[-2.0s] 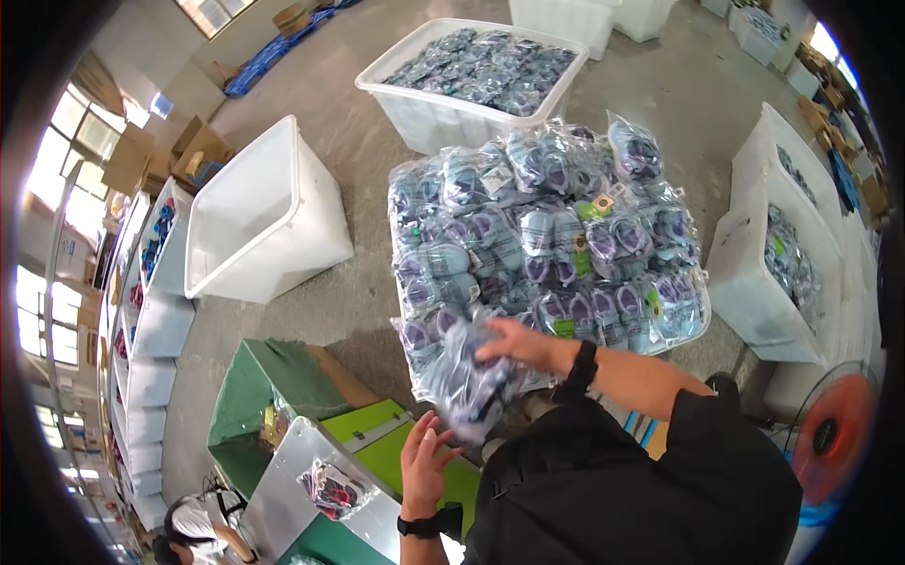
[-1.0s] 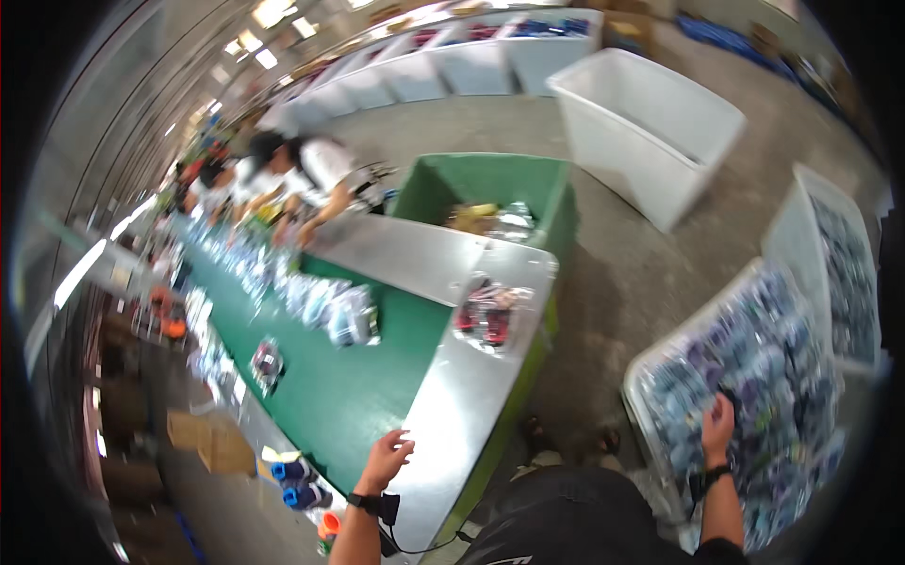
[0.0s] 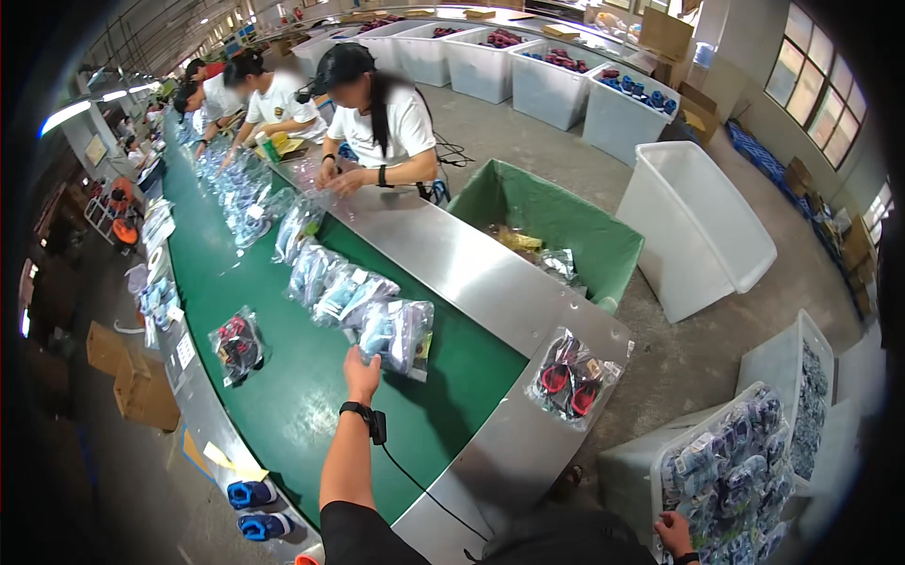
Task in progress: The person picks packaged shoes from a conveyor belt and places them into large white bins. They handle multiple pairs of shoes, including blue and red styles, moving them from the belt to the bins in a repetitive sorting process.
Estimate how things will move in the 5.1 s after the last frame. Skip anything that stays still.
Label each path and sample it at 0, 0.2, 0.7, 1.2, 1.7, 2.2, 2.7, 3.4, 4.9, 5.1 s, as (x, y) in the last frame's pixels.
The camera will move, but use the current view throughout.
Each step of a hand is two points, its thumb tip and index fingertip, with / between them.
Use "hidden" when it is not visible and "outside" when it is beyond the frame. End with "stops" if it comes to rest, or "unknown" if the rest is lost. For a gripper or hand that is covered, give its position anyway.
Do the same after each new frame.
bagged light blue and purple shoes: (396, 335) (400, 340) (431, 376) (482, 437) (569, 451) (711, 471) (735, 471) (753, 440) hidden hidden
left hand: (379, 356)/(358, 345) (381, 352)/(352, 346) (429, 411)/(400, 395) (463, 452)/(423, 431) (515, 462)/(492, 431) (623, 490)/(622, 437) (662, 476)/(652, 442) (573, 509)/(570, 481) (343, 477)/(330, 456) (326, 432)/(314, 424)
right hand: (657, 525)/(662, 518) (653, 544)/(659, 538) (654, 517)/(656, 509) (630, 523)/(634, 515) (639, 486)/(639, 476) (674, 491)/(678, 445) (700, 482)/(700, 448) (738, 461)/(751, 455) (661, 476)/(661, 465) (652, 491)/(654, 481)

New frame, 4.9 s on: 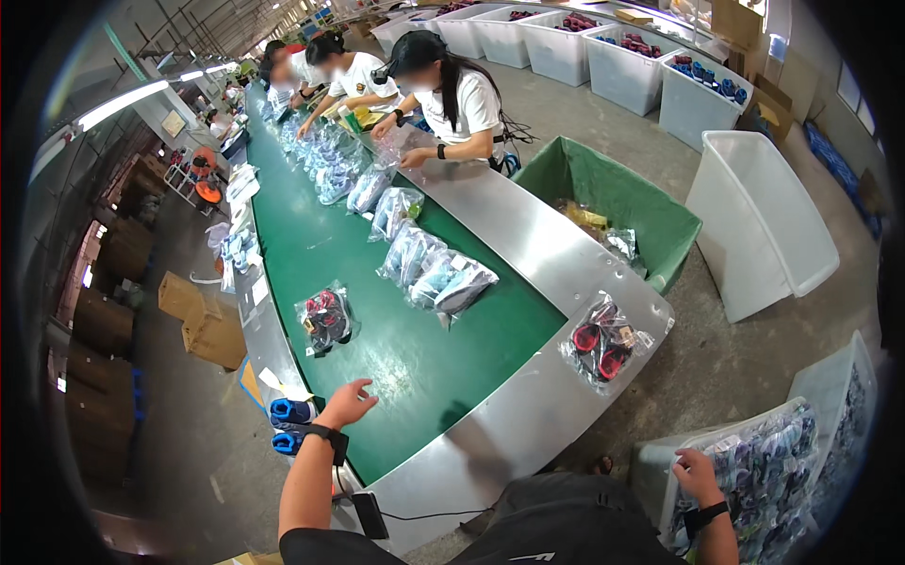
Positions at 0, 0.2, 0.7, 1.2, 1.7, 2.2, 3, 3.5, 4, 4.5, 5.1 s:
bagged black and red shoes: (604, 343) (604, 343) (604, 343) (604, 343) (604, 343) (604, 343) (608, 357) (610, 373) (611, 393) (646, 435) outside
bagged black and red shoes: (324, 318) (324, 318) (330, 327) (344, 329) (447, 378) (484, 428) (499, 427) (507, 422) (521, 426) (517, 420) (650, 491)
left hand: (375, 400)/(369, 381) (372, 364)/(364, 356) (341, 348)/(348, 353) (354, 352)/(353, 357) (397, 391)/(414, 385) (431, 425)/(434, 425) (483, 461)/(457, 437) (489, 461)/(473, 429) (492, 453)/(478, 419) (488, 435)/(474, 412) (611, 494)/(619, 484)
right hand: (677, 468)/(680, 456) (664, 483)/(669, 472) (660, 533)/(666, 528) (649, 516)/(657, 507) (640, 457)/(643, 446) (626, 386)/(627, 377) (623, 384)/(647, 364) (624, 403)/(630, 391) (629, 409)/(622, 410) (657, 455)/(643, 459) outside

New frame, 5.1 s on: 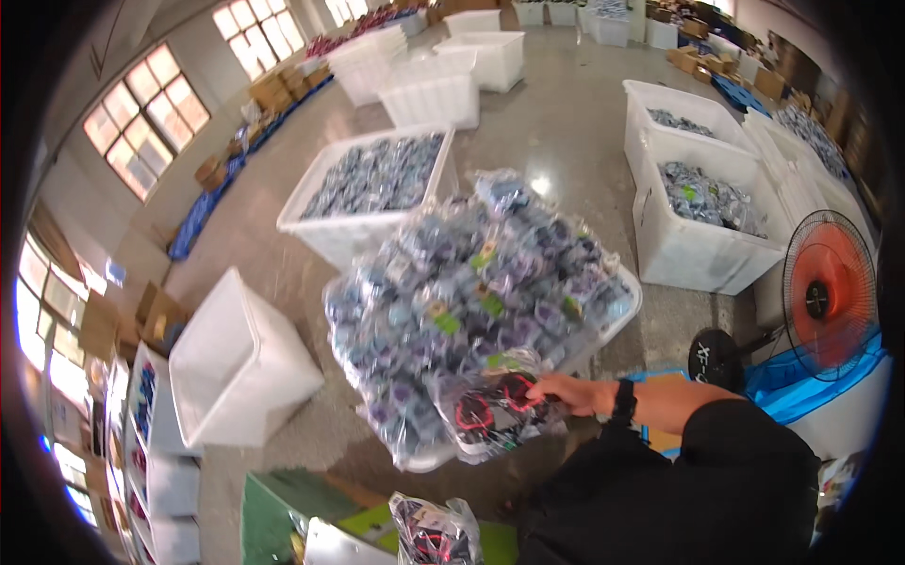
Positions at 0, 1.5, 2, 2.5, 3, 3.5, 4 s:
bagged black and red shoes: (495, 408) outside hidden hidden hidden hidden hidden
bagged black and red shoes: (434, 533) hidden hidden (482, 464) (404, 544) outside (291, 559)
left hand: (456, 557)/(448, 548) (494, 314)/(490, 310) (483, 352)/(480, 349) (472, 496)/(472, 484) outside/(397, 558) outside outside
right hand: (528, 392)/(523, 400) (549, 58)/(538, 58) (573, 175)/(566, 184) (525, 331)/(508, 344) (385, 509)/(360, 495) outside (277, 543)/(251, 548)

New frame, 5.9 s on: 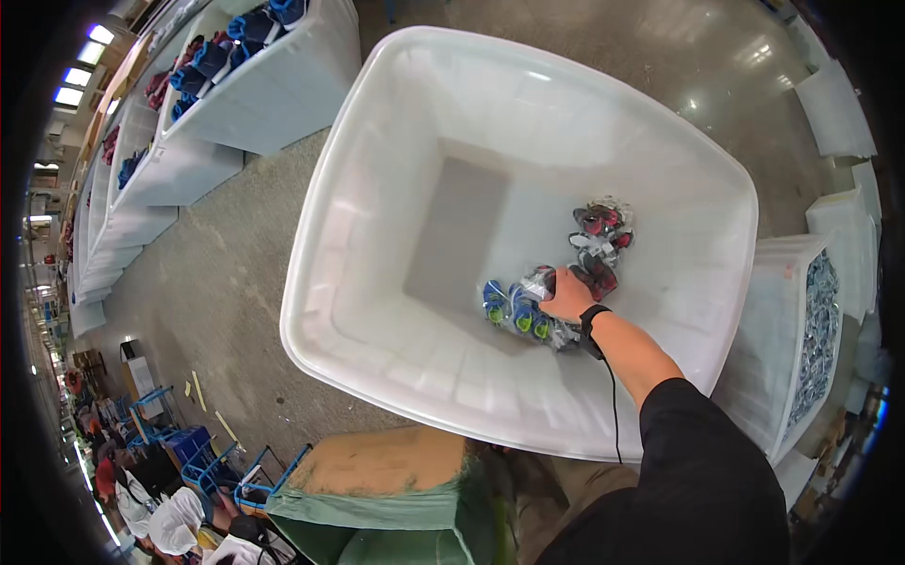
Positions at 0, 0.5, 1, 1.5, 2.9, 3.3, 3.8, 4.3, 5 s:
bagged black and red shoes: (546, 285) (527, 257) (527, 257) hidden hidden hidden hidden hidden hidden
right hand: (548, 299)/(559, 276) (530, 295)/(543, 268) (533, 339)/(537, 312) (493, 451)/(482, 439) outside outside outside outside outside

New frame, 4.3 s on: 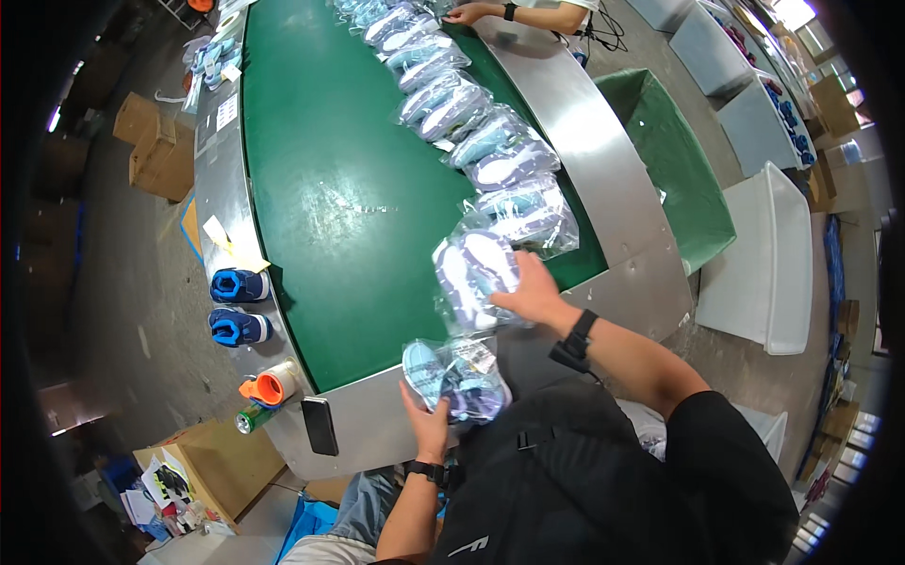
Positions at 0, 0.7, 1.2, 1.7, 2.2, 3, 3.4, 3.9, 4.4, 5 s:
bagged light blue and purple shoes: (455, 379) (438, 372) (446, 373) (458, 375) (512, 409) (637, 453) (687, 486) (679, 495) stops
bagged light blue and purple shoes: (477, 280) (502, 332) (511, 335) (542, 370) (577, 414) (638, 514) (660, 518) stops
bagged light blue and purple shoes: (526, 219) (526, 219) (526, 219) (526, 219) (526, 219) (526, 219) (526, 219) (526, 219) (526, 219) (545, 268)
left hand: (445, 400)/(405, 381) (434, 399)/(420, 381) (425, 388)/(435, 379) (431, 374)/(448, 372) (476, 386)/(488, 389) (622, 415)/(616, 418) (687, 459)/(688, 445) (657, 436)/(659, 424) (528, 302)/(520, 287) (529, 262)/(501, 248)
right hand: (495, 296)/(513, 260) (525, 347)/(536, 301) (516, 314)/(508, 323) (559, 359)/(545, 354) (598, 399)/(582, 408) (640, 515)/(636, 507) (643, 525)/(639, 516) (615, 519)/(618, 519) (626, 515)/(638, 515) (584, 517)/(591, 514)

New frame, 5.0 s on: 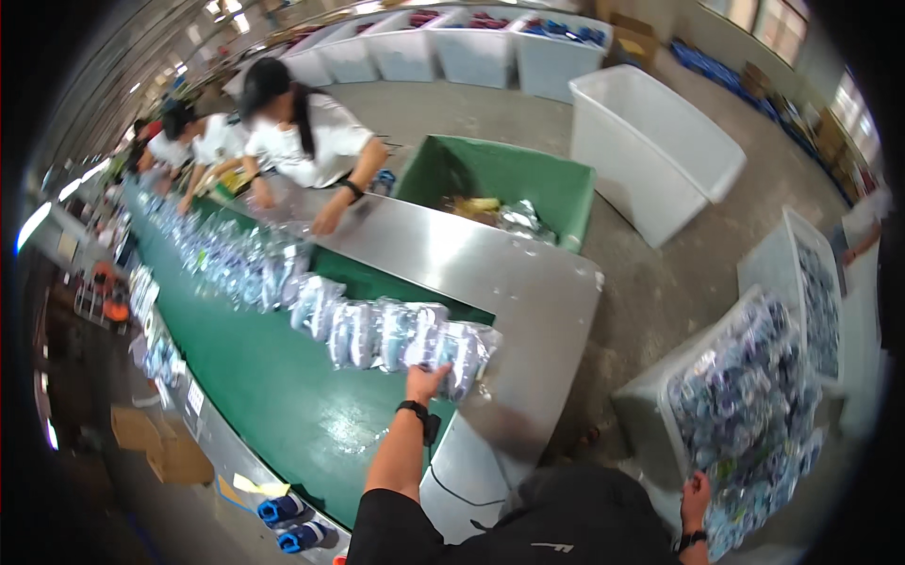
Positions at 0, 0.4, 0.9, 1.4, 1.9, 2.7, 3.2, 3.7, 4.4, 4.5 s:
bagged light blue and purple shoes: (464, 359) (473, 348) (497, 441) (580, 428) (668, 440) (715, 472) (730, 486) (724, 470) hidden hidden
left hand: (449, 366)/(429, 370) (467, 378)/(435, 364) (489, 454)/(447, 437) (556, 429)/(548, 400) (649, 461)/(644, 405) (733, 468)/(724, 437) (702, 471)/(701, 446) (563, 436)/(554, 420) (425, 347)/(418, 354) (426, 342)/(415, 347)
right hand: (687, 485)/(692, 477) (687, 429)/(688, 421) (646, 434)/(647, 422) (621, 423)/(613, 415) (681, 455)/(686, 427) (728, 488)/(715, 475) (742, 501)/(742, 487) (719, 489)/(731, 485) (695, 503)/(706, 493) (690, 504)/(699, 495)

